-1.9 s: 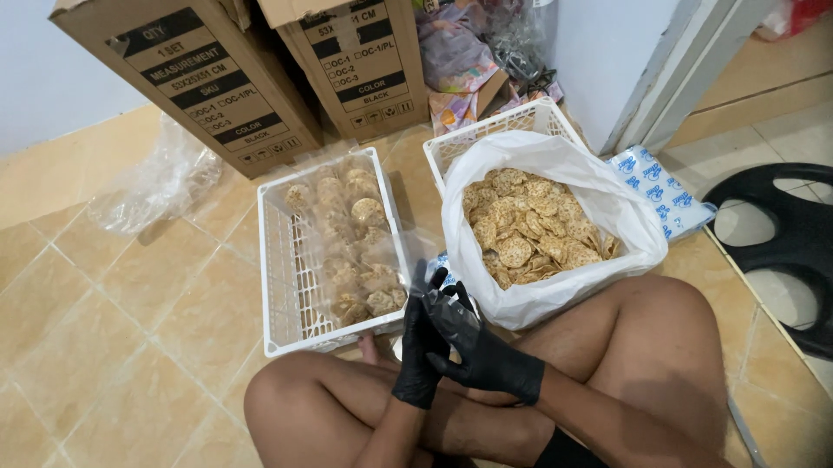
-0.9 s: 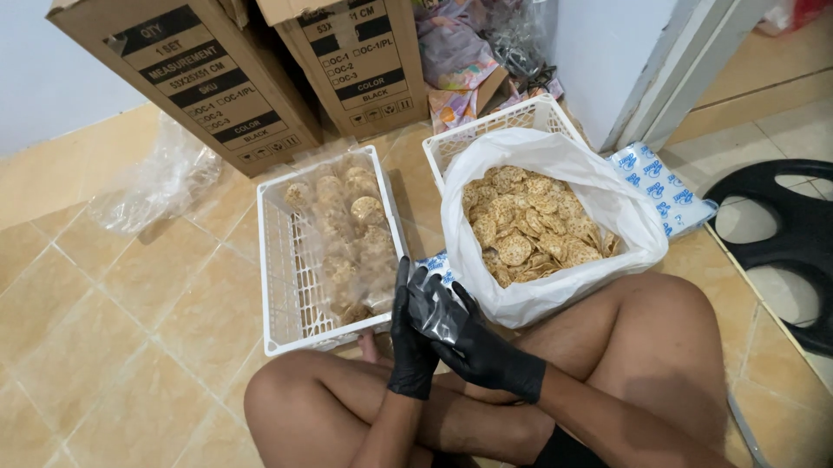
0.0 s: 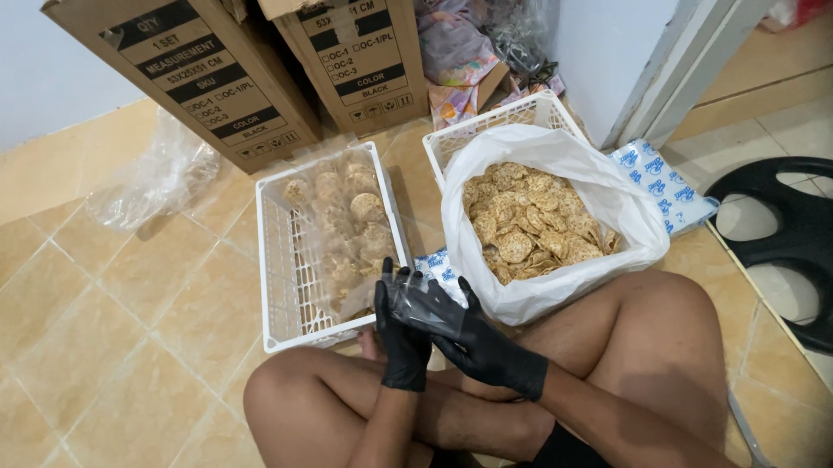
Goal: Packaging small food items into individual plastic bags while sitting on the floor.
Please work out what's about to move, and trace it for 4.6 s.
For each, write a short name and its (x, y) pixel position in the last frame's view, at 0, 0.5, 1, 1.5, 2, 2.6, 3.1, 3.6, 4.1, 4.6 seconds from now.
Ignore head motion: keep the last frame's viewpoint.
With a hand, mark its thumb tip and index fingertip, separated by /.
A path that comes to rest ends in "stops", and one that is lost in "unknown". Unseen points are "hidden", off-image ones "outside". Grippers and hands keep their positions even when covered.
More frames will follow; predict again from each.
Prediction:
small clear plastic bag: (406, 302) (411, 300) (412, 296) (424, 303) (409, 303) (400, 306) (387, 289) (396, 284) (405, 279) (419, 278)
round tempeh chip: hidden hidden hidden hidden hidden hidden hidden hidden (493, 250) (476, 288)
left hand: (381, 285)/(388, 259) (367, 278)/(370, 254) (346, 285)/(342, 249) (424, 291)/(399, 266) (382, 290)/(375, 264) (359, 295)/(358, 262) (340, 274)/(353, 257) (358, 268)/(379, 255) (367, 264)/(387, 255) (390, 265)/(406, 261)
right hand: (434, 338)/(408, 312) (441, 329)/(416, 310) (442, 334)/(410, 315) (443, 344)/(423, 327) (442, 349)/(423, 329) (460, 329)/(436, 324) (507, 249)/(495, 229) (500, 245)/(502, 238) (502, 248)/(511, 239) (494, 296)/(496, 294)

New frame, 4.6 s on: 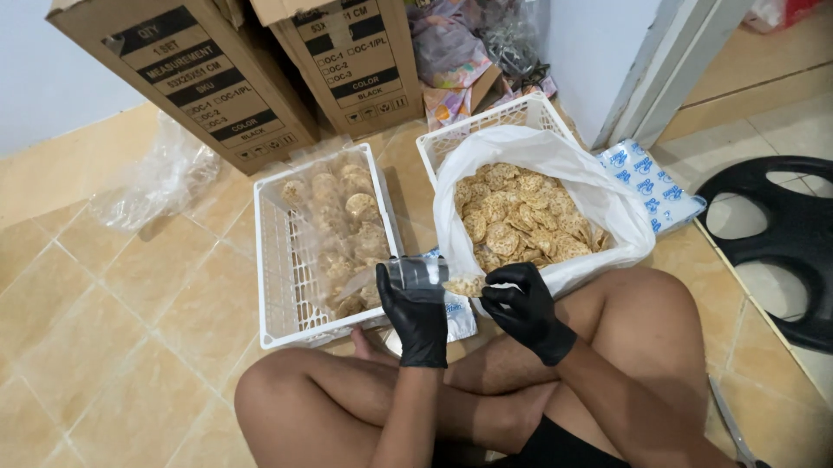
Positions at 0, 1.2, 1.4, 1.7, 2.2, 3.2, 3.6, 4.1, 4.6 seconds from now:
small clear plastic bag: (411, 277) (420, 281) (425, 277) (425, 276) (438, 284) (441, 286) (440, 299) (433, 295) (431, 292)
round tempeh chip: (465, 286) (464, 300) (463, 286) (460, 291) (437, 288) (430, 280) (417, 288) stops
left hand: (383, 265)/(398, 260) (387, 260)/(403, 257) (394, 261)/(411, 259) (391, 262)/(413, 255) (407, 264)/(434, 252) (394, 282)/(419, 255) (393, 283)/(398, 264) stops
right hand: (482, 294)/(484, 292) (480, 305)/(482, 304) (479, 298)/(482, 299) (480, 298)/(481, 297) (470, 294)/(463, 294) (484, 290)/(477, 290) (486, 293)/(474, 298) (507, 216)/(522, 212) (520, 212)/(522, 214)

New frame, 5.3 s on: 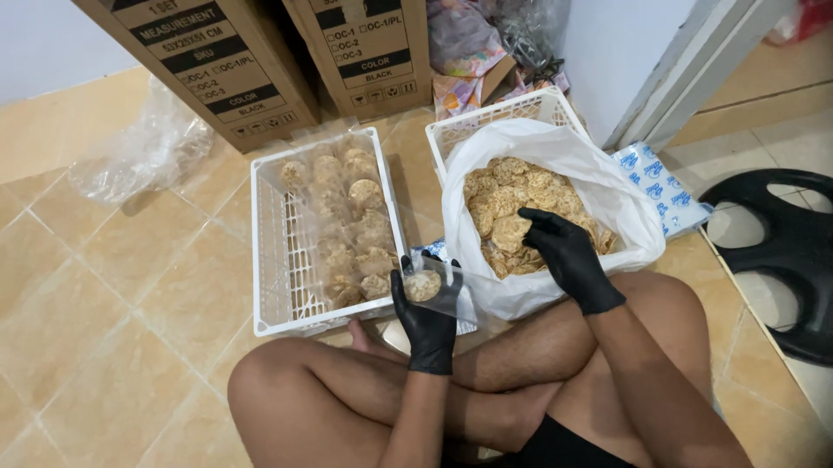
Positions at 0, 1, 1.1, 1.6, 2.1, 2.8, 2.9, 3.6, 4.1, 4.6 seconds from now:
small clear plastic bag: (440, 291) (455, 268) (457, 265) (465, 270) (464, 283) (469, 288) (468, 281) (453, 275) (453, 279) (446, 279)
round tempeh chip: (422, 285) (429, 271) (429, 270) (436, 276) (437, 282) (440, 285) (440, 279) hidden hidden hidden
round tempeh chip: (512, 233) (547, 247) (536, 256) (492, 267) (472, 283) (462, 282) (464, 272) (427, 272) (435, 272) (429, 275)
left hand: (393, 272)/(409, 257) (405, 249)/(417, 255) (405, 247)/(419, 254) (412, 251)/(425, 251) (414, 261)/(427, 252) (417, 258)/(433, 250) (420, 257)/(434, 250) (410, 258)/(417, 249) (420, 265)/(408, 242) (413, 266)/(411, 250)
right hand: (531, 232)/(526, 208) (553, 249)/(576, 243) (541, 258)/(559, 252) (511, 264)/(512, 263) (494, 282)/(494, 269) (483, 289)/(487, 266) (487, 287)/(491, 273) (504, 277)/(491, 269) (489, 287)/(490, 285) (551, 225)/(549, 218)

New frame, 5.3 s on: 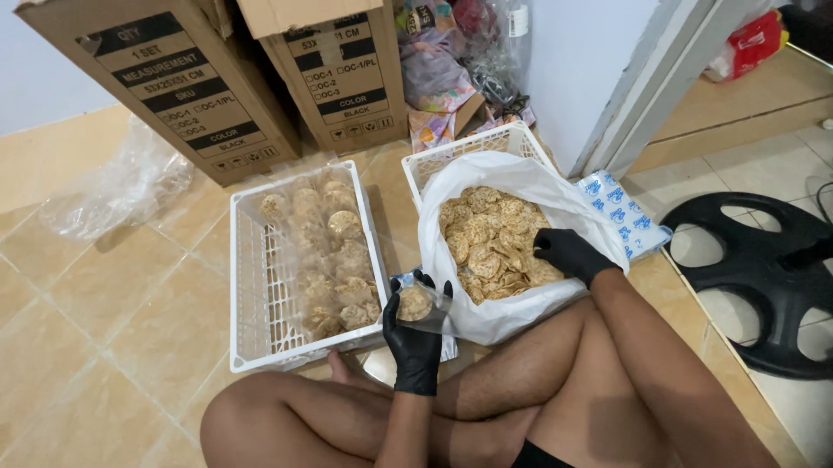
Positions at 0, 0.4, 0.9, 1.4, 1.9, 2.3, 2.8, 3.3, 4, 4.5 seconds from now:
small clear plastic bag: (427, 308) (432, 307) (429, 309) (442, 302) (456, 311) (471, 315) (472, 306) (472, 307) (470, 316) (454, 309)
round tempeh chip: hidden (536, 266) (537, 261) (516, 275) (484, 302) (457, 305) (458, 299) (458, 300) (454, 307) (432, 300)
left hand: (396, 292)/(397, 276) (400, 292)/(402, 279) (394, 294)/(397, 282) (404, 292)/(395, 283) (413, 297)/(411, 285) (432, 295)/(437, 287) (433, 283)/(450, 271) (434, 289)/(459, 276) (426, 289)/(450, 277) (407, 290)/(417, 276)
right hand: (526, 255)/(534, 246) (521, 251)/(524, 246) (532, 252)/(528, 241) (522, 281)/(536, 270) (501, 308)/(500, 302) (481, 306)/(478, 288) (484, 310)/(491, 292) (475, 319)/(488, 296) (479, 325)/(487, 304) (501, 307)/(498, 306)

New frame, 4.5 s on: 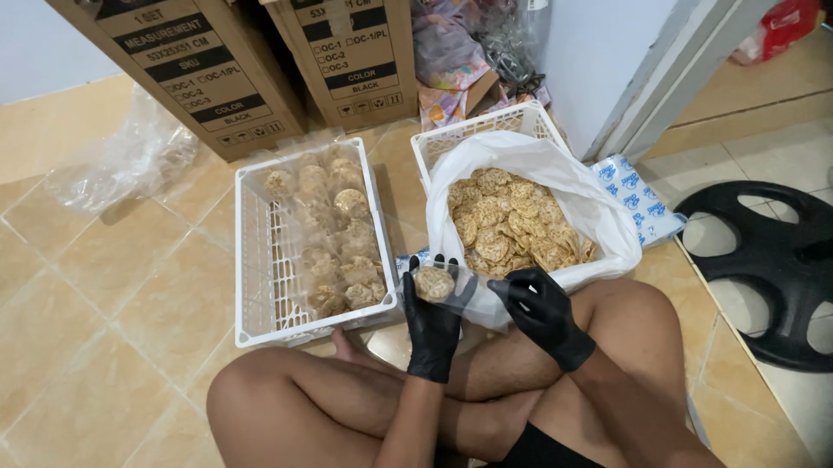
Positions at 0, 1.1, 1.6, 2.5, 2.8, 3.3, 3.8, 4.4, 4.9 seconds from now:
small clear plastic bag: (456, 291) (454, 275) (443, 287) (439, 292) (447, 275) (429, 277) (422, 267) (444, 274) (455, 287)
round tempeh chip: (433, 282) (433, 276) (426, 282) (418, 282) (427, 272) (407, 270) (397, 262) (411, 268) (423, 272)
pale round tempeh chip: hidden hidden hidden hidden (515, 197) (499, 269) (492, 265) (485, 266) (477, 283)
left hand: (409, 271)/(419, 257) (402, 268)/(423, 256) (405, 272)/(415, 260) (395, 272)/(406, 261) (404, 262)/(412, 254) (385, 263)/(387, 247) (375, 263)/(374, 246) (390, 266)/(393, 245) (394, 264)/(409, 240)
right hand: (504, 291)/(500, 290) (510, 275)/(514, 269) (506, 233)/(503, 223) (503, 173)/(500, 173) (515, 172)/(497, 176) (500, 251)/(487, 233) (517, 275)/(497, 242) (505, 288)/(498, 268) (504, 304)/(495, 302)

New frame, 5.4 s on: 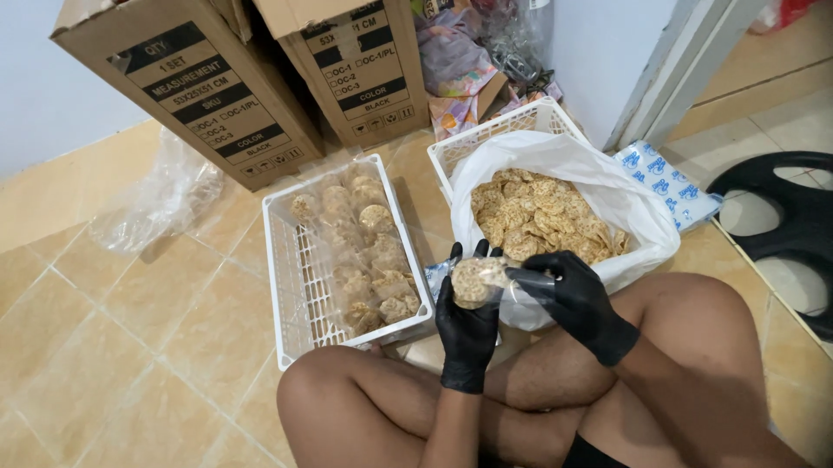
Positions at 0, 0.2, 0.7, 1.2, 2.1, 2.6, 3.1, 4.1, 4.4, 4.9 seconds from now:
small clear plastic bag: (495, 289) (486, 289) (482, 286) (487, 279) (494, 284) (500, 282) (474, 289) (448, 286) (444, 288) (441, 288)
pale round tempeh chip: (487, 276) (486, 284) (479, 279) (490, 272) (471, 275) (472, 268) (459, 280) (434, 278) (428, 278) (426, 281)
left hand: (443, 261)/(467, 248) (424, 270)/(452, 248) (435, 271)/(450, 254) (463, 266)/(465, 256) (474, 268)/(444, 257) (479, 271)/(455, 259) (430, 274)/(445, 255) (415, 271)/(419, 252) (403, 276)/(417, 254) (401, 279)/(417, 257)
right hand: (521, 284)/(519, 269) (521, 295)/(524, 285) (514, 286)/(520, 280) (522, 275)/(522, 271) (504, 304)/(515, 276) (521, 284)/(533, 266) (518, 292)/(513, 283) (568, 215)/(573, 215) (555, 259)/(574, 247) (569, 225)/(559, 216)

